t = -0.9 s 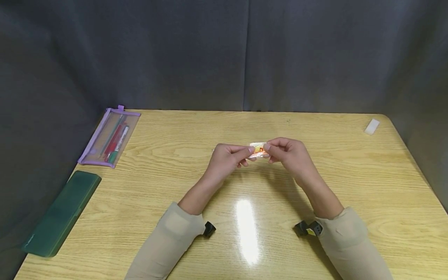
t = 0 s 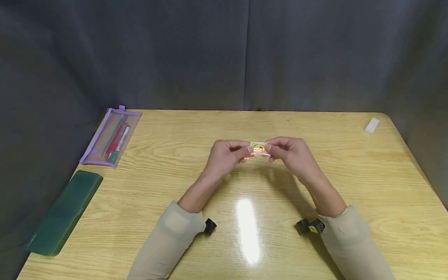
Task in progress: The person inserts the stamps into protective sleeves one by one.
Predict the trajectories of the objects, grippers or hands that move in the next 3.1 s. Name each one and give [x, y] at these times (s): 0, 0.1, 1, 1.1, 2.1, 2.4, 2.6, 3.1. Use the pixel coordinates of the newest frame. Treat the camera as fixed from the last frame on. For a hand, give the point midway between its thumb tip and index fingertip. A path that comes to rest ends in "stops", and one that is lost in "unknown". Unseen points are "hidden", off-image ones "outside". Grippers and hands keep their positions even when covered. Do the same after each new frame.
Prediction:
orange stamp in clear sleeve: [259, 150] [258, 151] [271, 148] [273, 148] [287, 147] [289, 148] stops
left hand: [252, 147] [252, 147] [261, 144] [262, 144] [278, 143] [279, 145] [278, 146] [278, 150]
right hand: [263, 146] [263, 146] [277, 144] [278, 144] [293, 145] stops

